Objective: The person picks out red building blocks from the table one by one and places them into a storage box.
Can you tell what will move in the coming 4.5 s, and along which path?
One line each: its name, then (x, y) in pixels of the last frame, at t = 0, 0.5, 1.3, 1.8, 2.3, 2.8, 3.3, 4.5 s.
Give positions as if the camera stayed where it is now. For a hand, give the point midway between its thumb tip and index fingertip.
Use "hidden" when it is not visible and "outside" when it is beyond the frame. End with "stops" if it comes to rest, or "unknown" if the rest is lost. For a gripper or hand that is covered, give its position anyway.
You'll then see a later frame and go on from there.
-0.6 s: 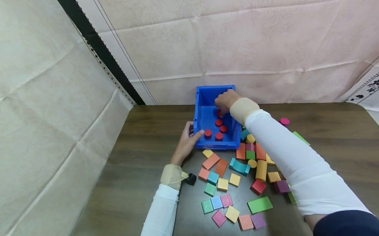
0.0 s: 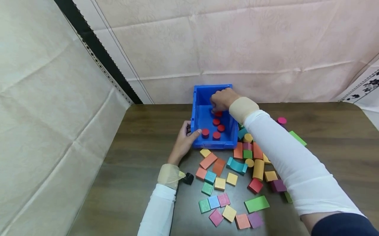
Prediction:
right hand: (213, 110) (210, 106) (216, 108) (222, 115) (226, 121) (231, 127) (236, 130) (245, 163)

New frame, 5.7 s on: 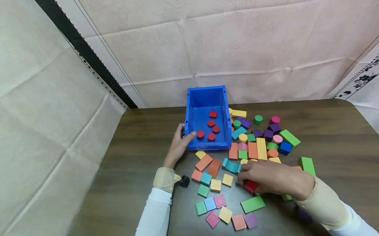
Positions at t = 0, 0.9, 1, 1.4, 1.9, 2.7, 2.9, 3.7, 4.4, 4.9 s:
red cube block: (251, 187) (250, 189) (249, 188) (249, 188) (247, 187) (246, 186) (246, 185) (242, 174) (236, 165) (229, 154)
right hand: (247, 191) (246, 188) (247, 188) (246, 188) (243, 185) (244, 185) (245, 185) (238, 180) (231, 168) (224, 155)

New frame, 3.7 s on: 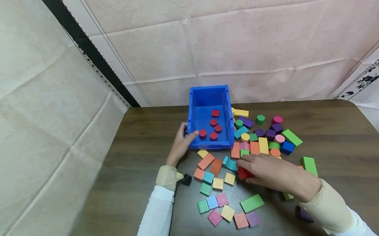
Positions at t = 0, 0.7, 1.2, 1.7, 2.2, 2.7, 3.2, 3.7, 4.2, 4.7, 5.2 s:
red cube block: (245, 173) (238, 164) (231, 153) (229, 150) (224, 143) (219, 141) (215, 136) (216, 134) (210, 126) (207, 122) (206, 121)
right hand: (240, 179) (233, 167) (227, 154) (225, 151) (220, 145) (216, 143) (213, 138) (213, 135) (208, 128) (205, 124) (204, 123)

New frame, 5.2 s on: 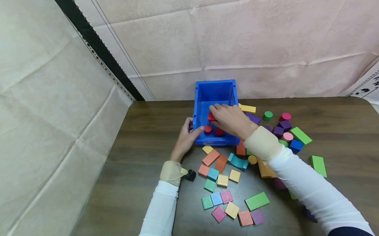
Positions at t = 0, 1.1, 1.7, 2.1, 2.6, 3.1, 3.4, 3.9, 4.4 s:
red cube block: (211, 117) (207, 115) (205, 113) (205, 115) (205, 119) stops
right hand: (210, 119) (202, 113) (201, 112) (202, 115) stops

